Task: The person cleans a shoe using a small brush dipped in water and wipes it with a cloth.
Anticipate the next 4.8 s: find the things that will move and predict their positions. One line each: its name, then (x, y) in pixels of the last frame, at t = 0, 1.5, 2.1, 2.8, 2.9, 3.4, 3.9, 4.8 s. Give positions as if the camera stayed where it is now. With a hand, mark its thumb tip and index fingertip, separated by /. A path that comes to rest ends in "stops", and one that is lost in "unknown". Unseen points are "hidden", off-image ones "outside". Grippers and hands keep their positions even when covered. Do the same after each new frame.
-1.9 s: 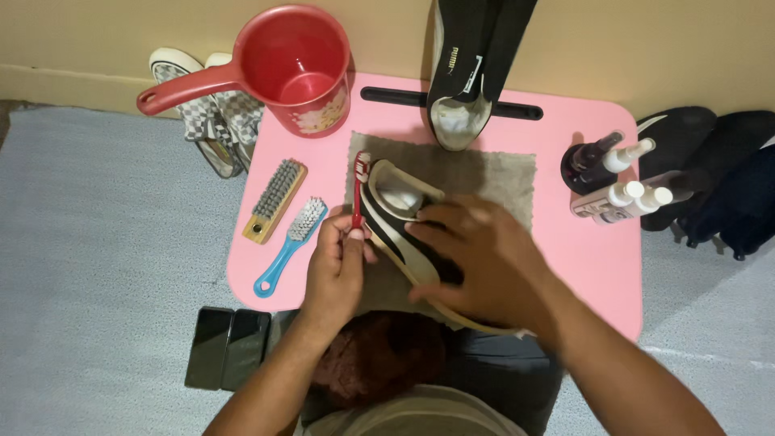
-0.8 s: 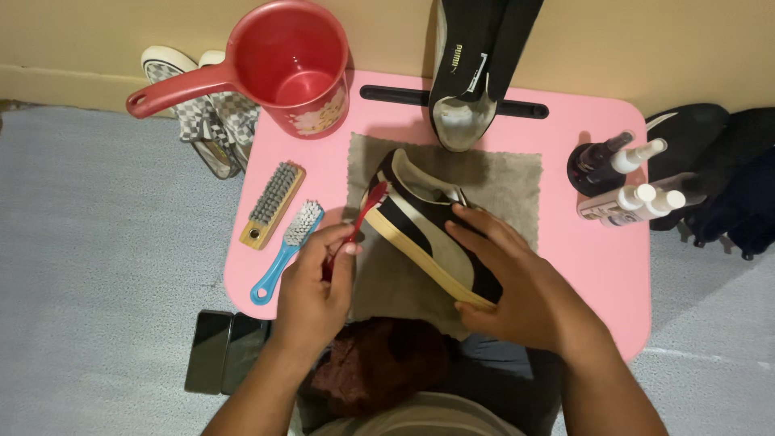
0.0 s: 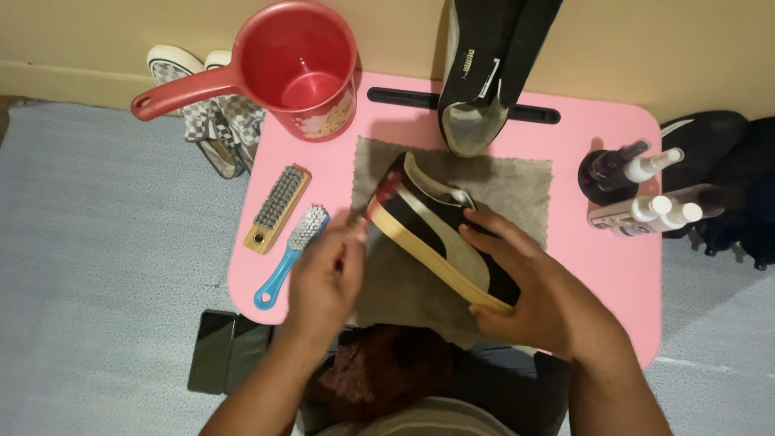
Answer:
red toothbrush: (366, 216) (386, 226) (396, 233) (361, 220) (375, 229) (359, 219) (383, 240) (392, 256)
left hand: (362, 249)/(370, 240) (378, 260)/(384, 240) (385, 267)/(390, 244) (353, 241)/(357, 223) (369, 257)/(375, 252) (353, 244)/(355, 227) (368, 270)/(376, 250) (373, 283)/(381, 262)

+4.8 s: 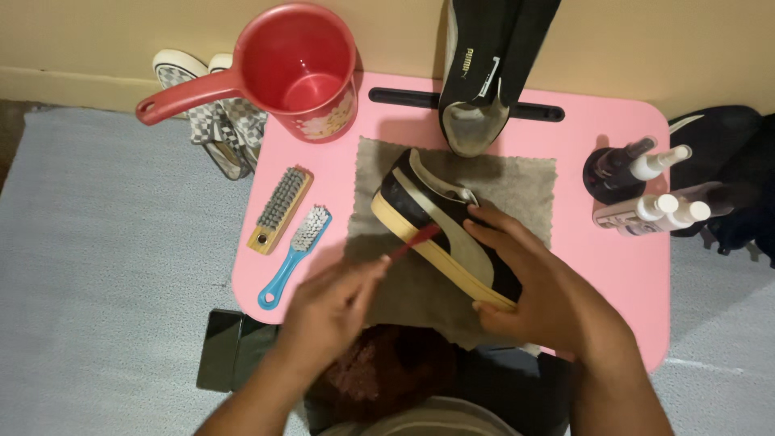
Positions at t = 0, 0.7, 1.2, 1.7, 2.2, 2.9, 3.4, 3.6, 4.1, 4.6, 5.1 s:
red toothbrush: (395, 256) (290, 71) (273, 59) (223, 100) (357, 218) (358, 213) (363, 215) (373, 224) stops
left hand: (376, 283)/(384, 262) (251, 69)/(256, 67) (228, 69)/(260, 69) (214, 118)/(223, 99) (350, 242)/(353, 224) (355, 235)/(357, 219) (361, 240)/(364, 223) (369, 252)/(371, 233) stops

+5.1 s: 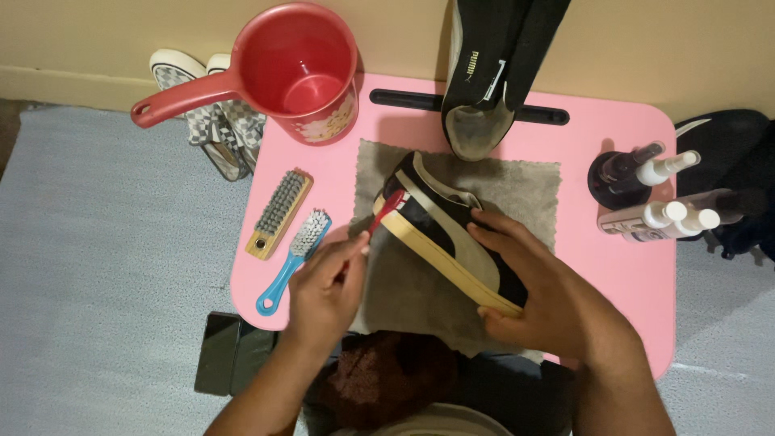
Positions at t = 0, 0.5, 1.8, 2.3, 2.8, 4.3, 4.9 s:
red toothbrush: (371, 230) (398, 253) (389, 260) (385, 239) (407, 262) (374, 223) (368, 214)
left hand: (366, 257)/(368, 239) (383, 281)/(389, 263) (373, 286)/(381, 268) (371, 266)/(376, 252) (394, 293)/(397, 276) (366, 246)/(373, 244) (360, 235)/(362, 215)

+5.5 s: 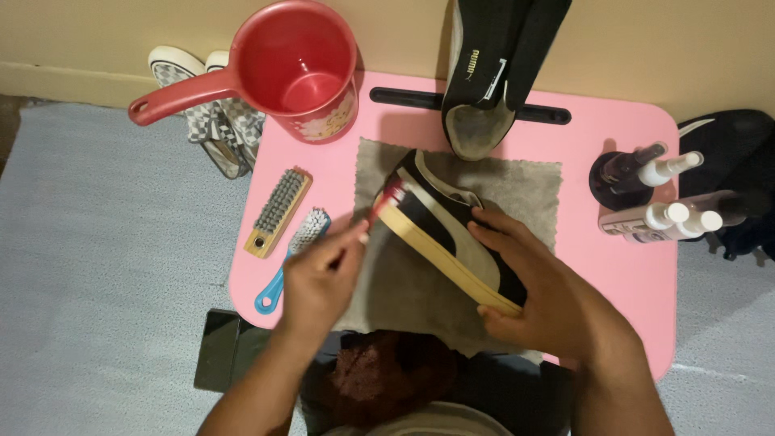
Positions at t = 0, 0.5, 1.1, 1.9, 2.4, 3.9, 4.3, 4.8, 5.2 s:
red toothbrush: (371, 219) (396, 245) (414, 263) (396, 251) (385, 232) (369, 221) (364, 234) (301, 276) (298, 284)
left hand: (361, 246)/(366, 227) (387, 273)/(387, 251) (392, 286)/(400, 268) (388, 281)/(388, 258) (371, 256)/(376, 241) (359, 246)/(362, 225) (359, 261)/(360, 240) (297, 291)/(301, 279) (312, 319)/(310, 324)

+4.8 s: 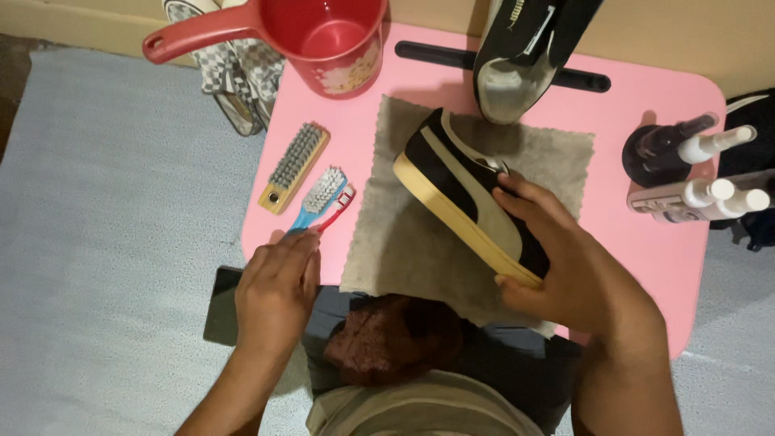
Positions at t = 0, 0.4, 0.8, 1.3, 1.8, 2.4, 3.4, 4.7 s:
reddish-brown cloth: (394, 338) (394, 338) (400, 338) (412, 346) (399, 260) (416, 266) (413, 276) (386, 336)
left hand: (311, 247)/(316, 235) (325, 276)/(323, 281) (373, 322)/(348, 319) outside/(311, 426) (401, 162)/(403, 110) (408, 189)/(406, 126) (427, 176)/(409, 201) (315, 252)/(299, 241)
right hand: (504, 282)/(497, 192) (501, 282)/(496, 192) (502, 282)/(494, 193) (503, 281)/(494, 193) (505, 284)/(493, 193) (497, 290)/(486, 206) (498, 288)/(489, 201) (499, 290)/(490, 197)

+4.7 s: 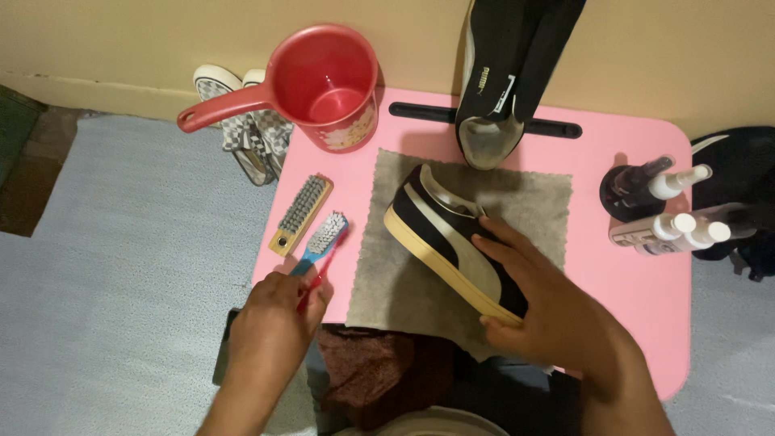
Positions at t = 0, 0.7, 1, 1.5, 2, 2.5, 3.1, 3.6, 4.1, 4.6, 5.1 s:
red toothbrush: (320, 277) (312, 95) (311, 88) (268, 118) (339, 186) (398, 235) (401, 235) (409, 237) (391, 218) (431, 254) (438, 267)
left hand: (319, 292)/(304, 282) (273, 86)/(280, 86) (272, 84)/(279, 82) (250, 123)/(242, 146) (317, 216)/(323, 188) (383, 255)/(385, 240) (388, 264)/(388, 250) (390, 261)/(387, 267) (376, 245)/(375, 240) (408, 281)/(408, 271) (408, 296)/(412, 273)
right hand: (489, 323)/(474, 236) (492, 319)/(475, 233) (494, 321)/(477, 234) (492, 320)/(476, 234) (491, 320)/(475, 234) (487, 322)/(476, 237) (486, 323)/(477, 240) (486, 324)/(489, 231) (486, 324)/(491, 229) (485, 326)/(493, 226) (478, 329)/(487, 231)

